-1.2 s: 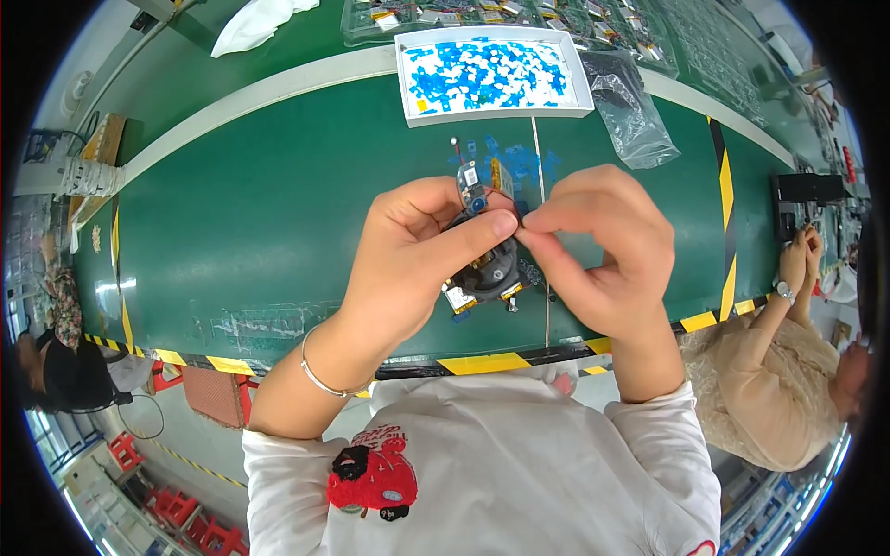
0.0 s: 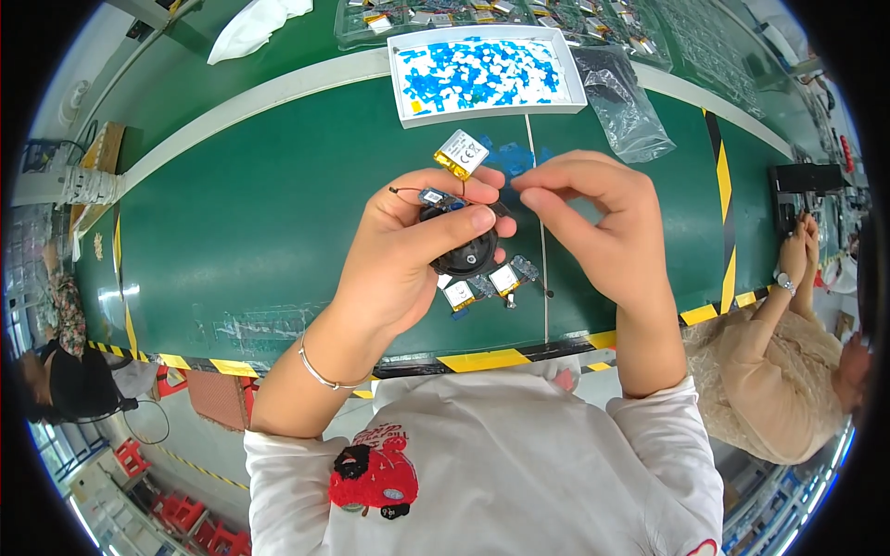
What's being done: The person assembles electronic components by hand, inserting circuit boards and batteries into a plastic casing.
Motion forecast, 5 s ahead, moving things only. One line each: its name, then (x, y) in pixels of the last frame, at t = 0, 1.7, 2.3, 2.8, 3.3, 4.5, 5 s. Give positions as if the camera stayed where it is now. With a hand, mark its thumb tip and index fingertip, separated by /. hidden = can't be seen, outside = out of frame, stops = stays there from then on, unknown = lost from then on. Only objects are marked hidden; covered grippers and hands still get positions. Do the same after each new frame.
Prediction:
round black plastic casing assembly: (463, 240) (504, 238) (479, 224) (487, 233) (646, 186) (735, 225) (735, 225)
left hand: (482, 216)/(483, 191) (496, 255)/(499, 171) (460, 200)/(482, 174) (485, 210)/(488, 189) (411, 236)/(415, 168) unknown
right hand: (534, 204)/(526, 198) (528, 217)/(527, 203) (540, 207)/(534, 188) (528, 179)/(521, 156) (662, 180)/(659, 188) unknown

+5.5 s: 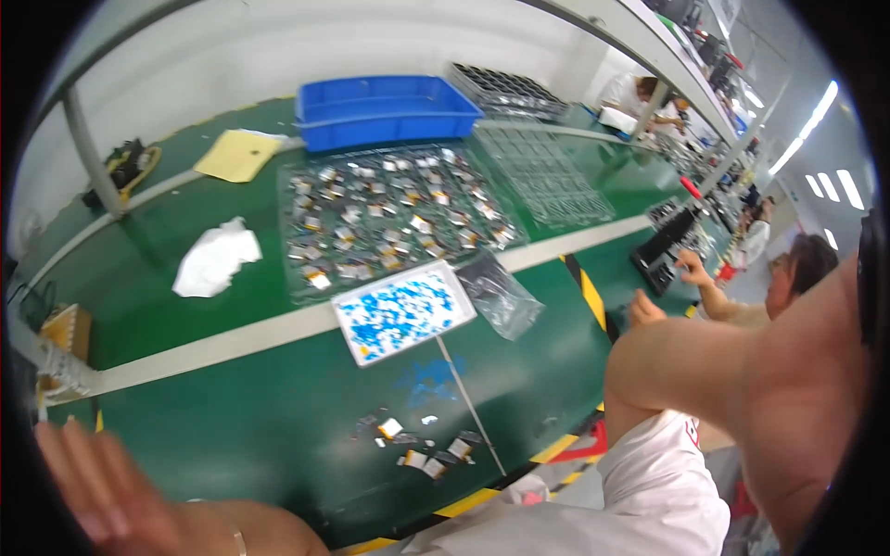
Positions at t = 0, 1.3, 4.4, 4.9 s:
right hand: (742, 453)/(832, 395) (666, 328)/(722, 283) unknown

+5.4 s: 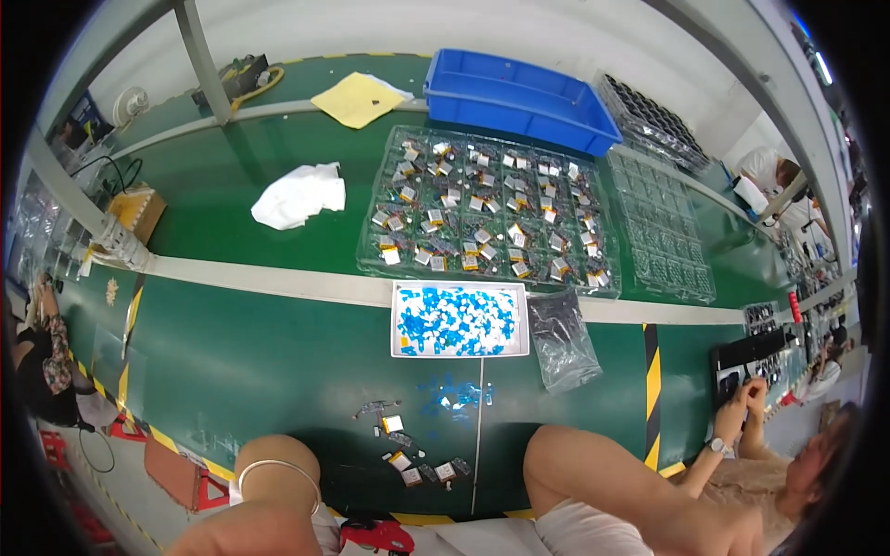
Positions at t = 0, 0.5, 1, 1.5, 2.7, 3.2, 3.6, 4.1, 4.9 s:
clear water bottle with pale blue lid: hidden hidden hidden (368, 471) hidden outside (386, 549) (379, 438) (359, 447)

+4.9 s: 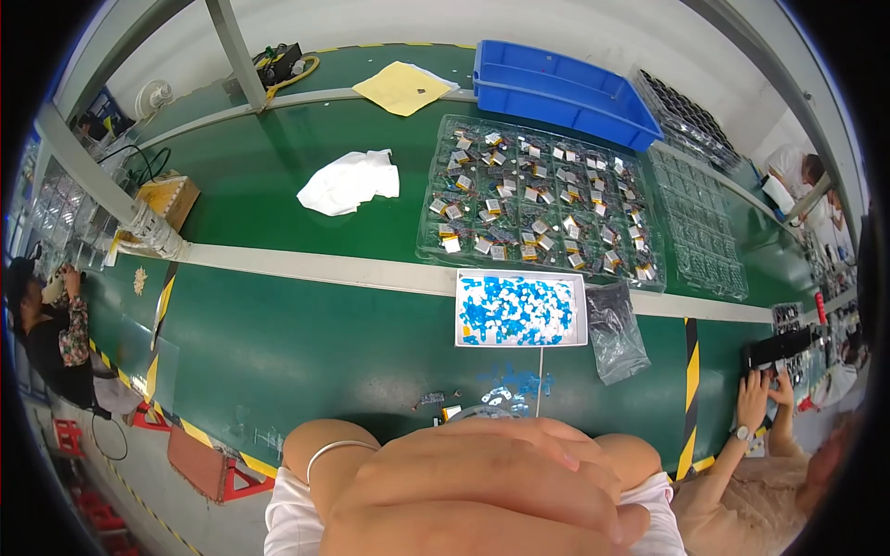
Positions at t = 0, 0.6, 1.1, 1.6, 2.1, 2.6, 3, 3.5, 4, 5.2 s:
clear water bottle with pale blue lid: (489, 420) (514, 408) (631, 413) (644, 408) (427, 390) (411, 378) (412, 353) (402, 368) (390, 361) hidden
left hand: outside/(636, 537) outside/(618, 487) outside/(584, 482) (594, 547)/(585, 448) (416, 457)/(407, 408) (383, 402)/(392, 354) (404, 382)/(421, 337) (440, 375)/(440, 344) (443, 379)/(416, 312) (459, 469)/(472, 429)
right hand: (511, 523)/(488, 443) (525, 549)/(500, 498) (525, 538)/(564, 360) (521, 496)/(572, 331) (391, 430)/(395, 346) (365, 385)/(362, 317) (392, 350)/(367, 278) (301, 333)/(328, 254) (313, 353)/(312, 243) (787, 354)/(817, 127)

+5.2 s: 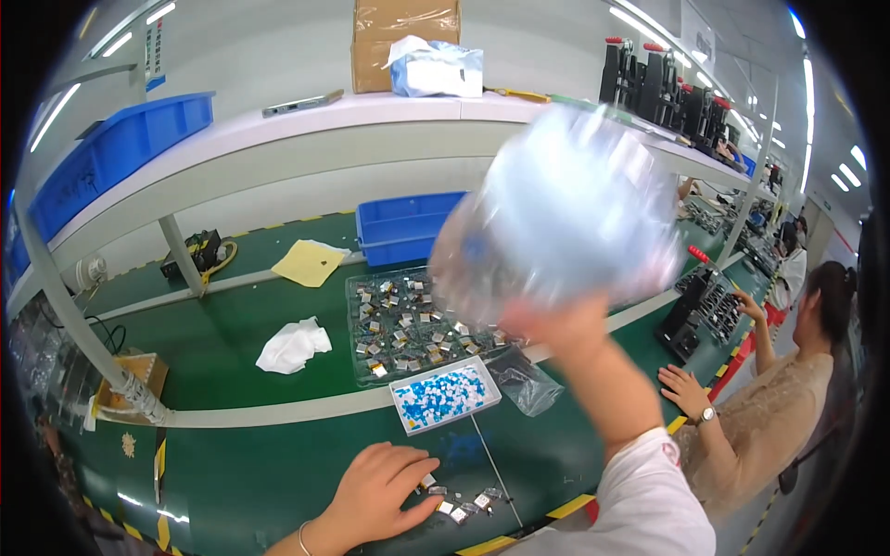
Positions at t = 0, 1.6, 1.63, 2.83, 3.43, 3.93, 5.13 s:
clear water bottle with pale blue lid: (556, 222) (499, 71) (499, 71) hidden hidden hidden hidden
small battery wired to circuit board: (427, 481) (427, 481) (427, 481) (419, 477) (394, 464) (398, 480) (407, 460)
left hand: (435, 503)/(425, 467) (411, 462)/(404, 452) (412, 461)/(405, 451) (397, 477)/(393, 466) (372, 458)/(370, 451) (381, 476)/(377, 468) (406, 438)/(388, 391)
right hand: (488, 316)/(520, 191) (434, 409)/(435, 398) (420, 442)/(422, 429) (466, 435)/(459, 430) (525, 373)/(522, 368) (494, 417)/(492, 408) (521, 370)/(521, 364)

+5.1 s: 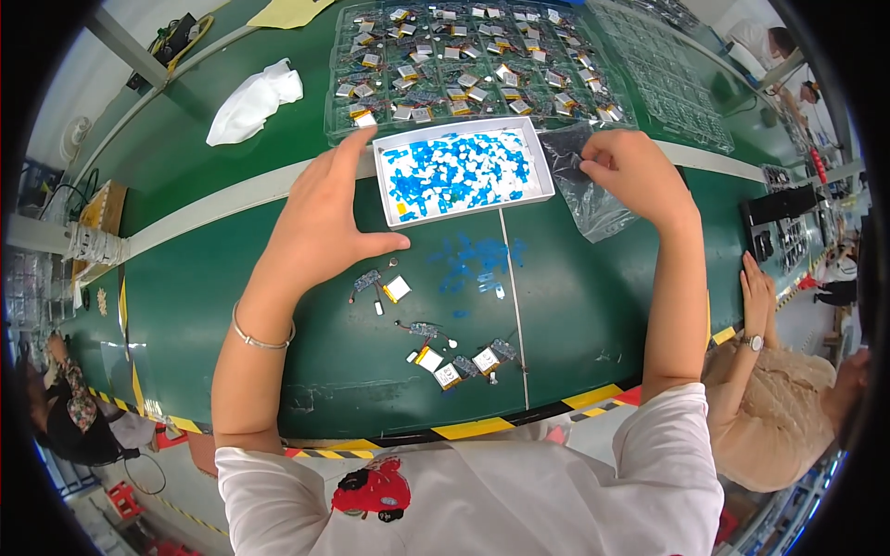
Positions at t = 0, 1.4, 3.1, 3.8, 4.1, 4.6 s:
small battery wired to circuit board: (428, 357) (428, 357) (422, 353) (431, 330) (435, 319) (441, 304)
left hand: (395, 236)/(375, 155) (422, 316)/(428, 279) (455, 299)/(458, 293) (468, 380)/(472, 359) (471, 365)/(475, 345) (453, 287)/(460, 284)
right hand: (594, 166)/(594, 157) (521, 331)/(525, 309) (483, 312)/(469, 304) (480, 356)/(482, 329) (482, 359)/(491, 333) (479, 279)/(465, 255)

